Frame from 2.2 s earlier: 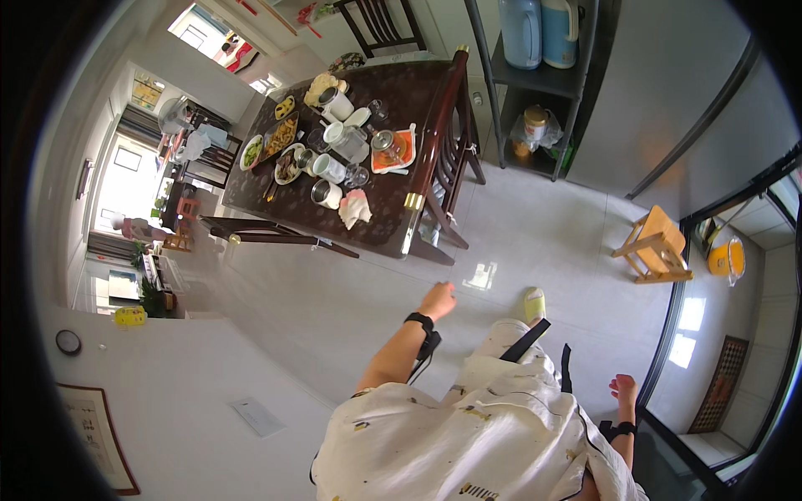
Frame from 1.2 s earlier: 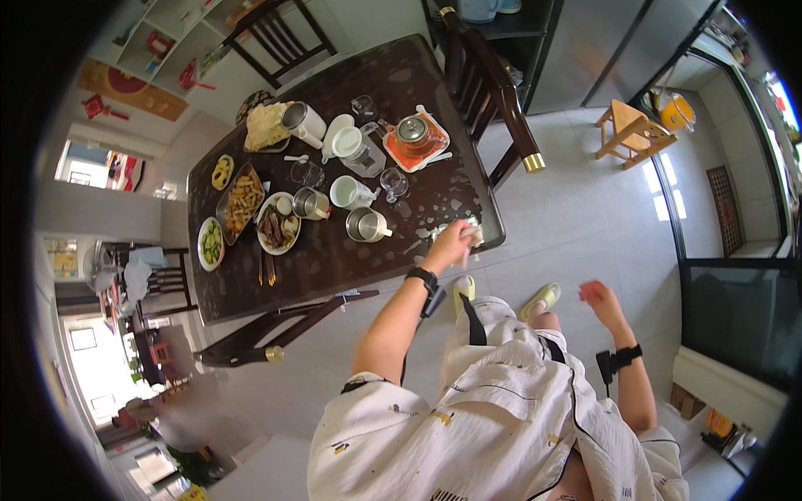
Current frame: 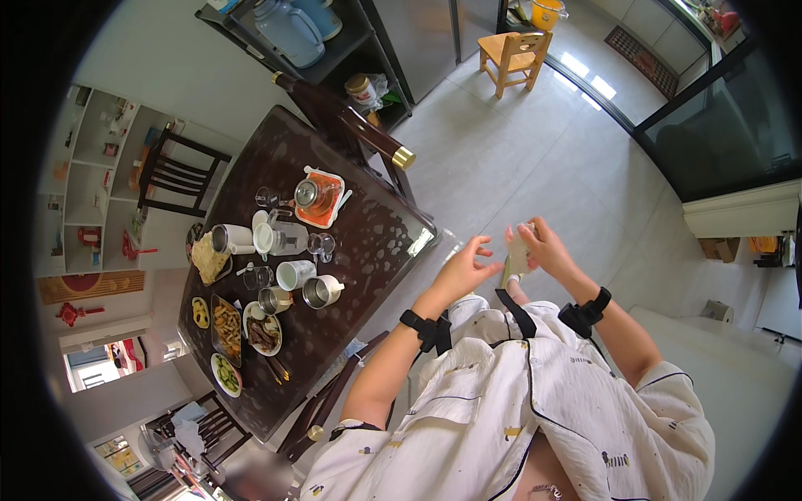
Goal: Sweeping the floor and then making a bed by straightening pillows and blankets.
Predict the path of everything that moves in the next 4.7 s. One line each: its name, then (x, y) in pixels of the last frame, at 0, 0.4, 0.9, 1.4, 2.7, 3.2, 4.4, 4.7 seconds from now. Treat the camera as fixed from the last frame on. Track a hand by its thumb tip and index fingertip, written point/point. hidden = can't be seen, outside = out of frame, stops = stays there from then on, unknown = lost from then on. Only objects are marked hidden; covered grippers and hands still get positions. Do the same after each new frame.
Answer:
pink and white cloth: (516, 250) (406, 226) (385, 218) stops
yellow broom: hidden hidden (522, 11) (522, 11) (522, 11) (522, 8) (600, 90) (599, 90)
gray-blue long-handled dustpan: hidden hidden (514, 13) (514, 13) (514, 13) (513, 7) (539, 25) (567, 43)
left hand: (498, 261)/(492, 243) (390, 242)/(381, 230) (506, 217)/(497, 209) (541, 108)/(531, 106) outside outside outside outside
right hand: (518, 222)/(518, 235) (538, 246)/(534, 242) (617, 297)/(615, 299) (643, 216)/(641, 218) outside/(610, 1) outside (651, 51)/(649, 55) (656, 64)/(654, 69)

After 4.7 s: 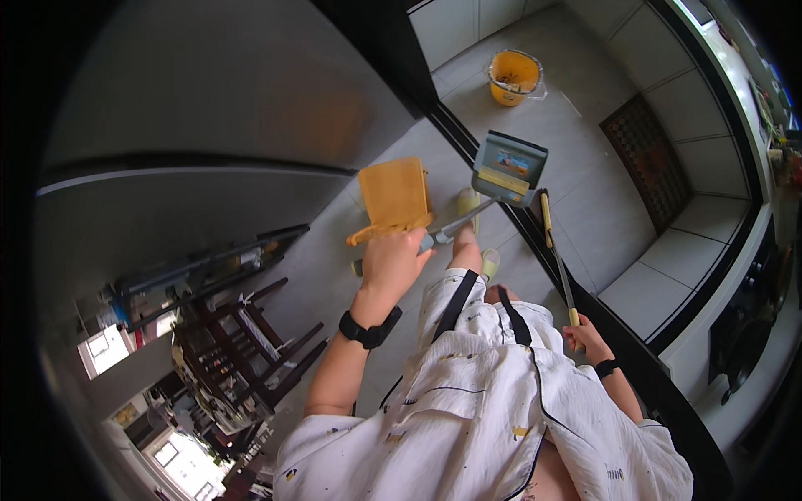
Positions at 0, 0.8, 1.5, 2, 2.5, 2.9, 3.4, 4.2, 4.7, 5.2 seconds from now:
yellow broom: (546, 218) (451, 242) (332, 214) (374, 271) (314, 255) (372, 293) (424, 278) (379, 309) (372, 299) (338, 375)
gray-blue long-handled dustpan: (508, 169) (403, 277) (341, 337) (350, 326) (354, 335) (353, 352) (360, 342) (359, 333) (355, 369) (352, 375)
left hand: (432, 252)/(425, 238) (333, 403)/(327, 396) (302, 419)/(297, 417) (301, 413)/(297, 409) (305, 432)/(300, 428) (312, 439)/(307, 435) (306, 418)/(304, 412) (303, 414)/(301, 409) (311, 441)/(309, 436) (315, 450)/(313, 445)
right hand: (566, 324)/(575, 308) (480, 386)/(477, 358) (360, 284)/(348, 269) (396, 362)/(384, 346) (334, 341)/(332, 329) (424, 383)/(409, 370) (442, 430)/(439, 411) (387, 439)/(389, 422) (369, 430)/(368, 415) (377, 471)/(375, 456)

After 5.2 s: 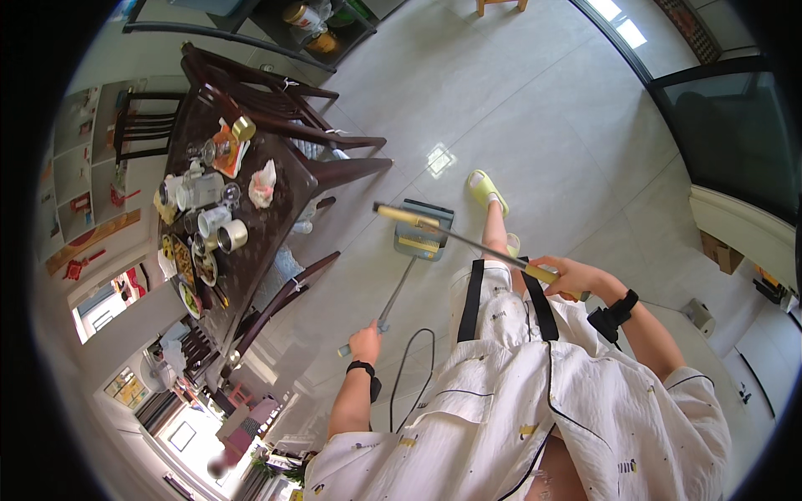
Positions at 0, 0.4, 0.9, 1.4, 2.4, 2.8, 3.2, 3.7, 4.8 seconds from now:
yellow broom: (409, 217) (459, 158) (401, 264) (416, 262) (398, 393) (349, 398) (344, 388) (342, 406) (571, 349)
gray-blue long-handled dustpan: (421, 235) (412, 267) (390, 291) (390, 283) (405, 294) (386, 295) (368, 296) (348, 297) (426, 260)
left hand: (378, 334)/(374, 322) (373, 368)/(367, 357) (350, 357)/(348, 355) (340, 354)/(336, 344) (305, 288)/(308, 277) (323, 244)/(326, 226) (327, 227)/(329, 209) (304, 281)/(301, 269) (340, 280)/(332, 263)
right hand: (551, 291)/(536, 262) (535, 269)/(534, 234) (469, 336)/(471, 313) (498, 366)/(506, 344) (347, 407)/(353, 406) (326, 400)/(323, 397) (308, 390)/(307, 386) (320, 406)/(318, 406) (538, 348)/(541, 355)

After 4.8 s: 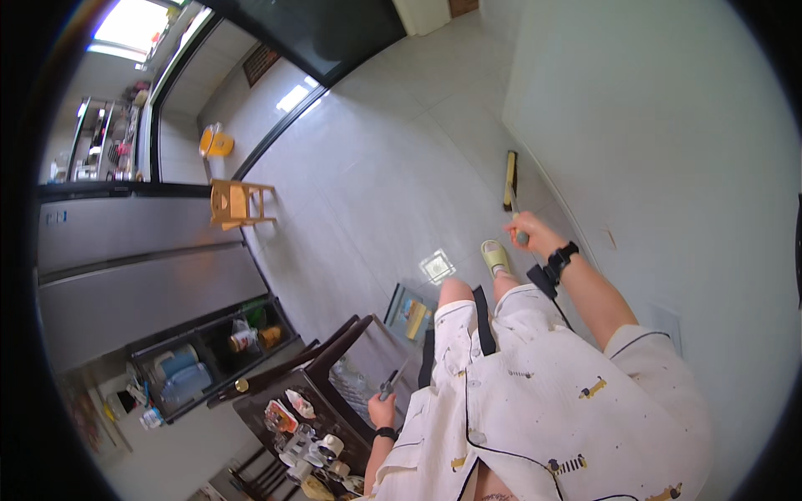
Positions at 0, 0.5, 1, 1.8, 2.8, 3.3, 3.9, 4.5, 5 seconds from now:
yellow broom: (510, 180) (394, 119) (294, 122) (279, 96) (293, 230) (273, 217) (278, 263) (221, 155) (208, 116)
gray-blue long-handled dustpan: (410, 314) (365, 255) (315, 219) (292, 219) (306, 254) (306, 267) (315, 270) (262, 220) (245, 204)
left hand: (393, 389)/(380, 388) (364, 334)/(355, 341) (319, 299)/(312, 310) (299, 280)/(295, 292) (307, 323)/(306, 321) (330, 322)/(330, 323) (345, 315)/(343, 320) (271, 260)/(272, 271) (247, 238)/(250, 246)
right hand: (504, 220)/(514, 217) (395, 155)/(399, 149) (303, 172)/(316, 160) (331, 97)/(326, 96) (363, 218)/(357, 211) (329, 185)/(321, 177) (294, 193)/(297, 198) (257, 109)/(260, 108) (226, 97)/(234, 94)

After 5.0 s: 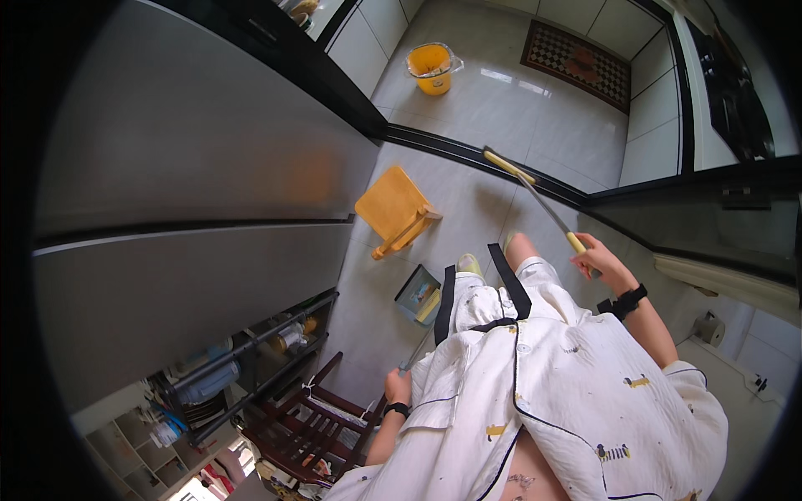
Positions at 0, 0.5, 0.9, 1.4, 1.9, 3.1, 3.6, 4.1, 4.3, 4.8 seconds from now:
yellow broom: (508, 167) (434, 78) (505, 48) outside outside (528, 0) outside (526, 33) (562, 34) (489, 33)
gray-blue long-handled dustpan: (421, 297) (450, 264) (484, 211) (464, 113) (442, 61) (471, 54) (491, 53) (487, 42) stops
left hand: (410, 371)/(403, 370) (462, 353)/(451, 364) (497, 294)/(490, 302) (479, 188)/(472, 195) (436, 98)/(425, 105) (445, 81)/(431, 81) (450, 76)/(445, 69) (429, 55)/(433, 54) (425, 53)/(429, 53) (421, 59)/(425, 59)
right hand: (570, 252)/(569, 231) (498, 98)/(500, 101) (588, 61)/(585, 62) (547, 11)/(544, 16) (461, 3)/(463, 5) (610, 52)/(601, 42) (568, 52)/(558, 40) (612, 101)/(606, 85) (604, 94)/(606, 84) (591, 86)/(580, 80)

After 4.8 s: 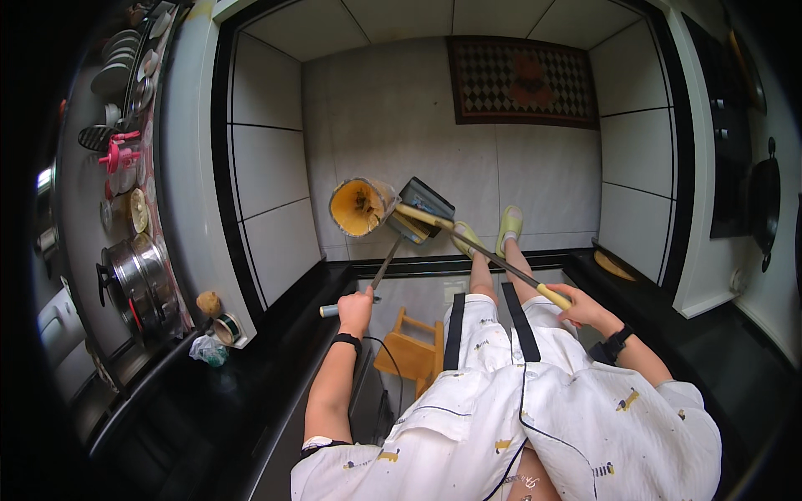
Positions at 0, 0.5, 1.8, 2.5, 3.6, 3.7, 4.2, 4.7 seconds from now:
yellow broom: (424, 217) (581, 176) (438, 63) (350, 114) (385, 177) (369, 159) (392, 208) (368, 179)
gray-blue long-handled dustpan: (424, 207) (416, 227) (406, 218) (408, 178) (410, 216) (413, 220) (417, 235) (414, 230)
left hand: (366, 295)/(368, 286) (359, 315)/(362, 303) (391, 325)/(385, 312) (419, 291)/(406, 277) (451, 296)/(452, 294) (453, 295)/(455, 293) (452, 296)/(456, 297) (458, 294)/(461, 294)
right hand: (566, 315)/(554, 281) (586, 289)/(599, 270) (576, 162)/(560, 132) (500, 120)/(472, 109) (528, 89)/(495, 92) (513, 84)/(479, 87) (510, 106)/(481, 111) (498, 135)/(467, 135)

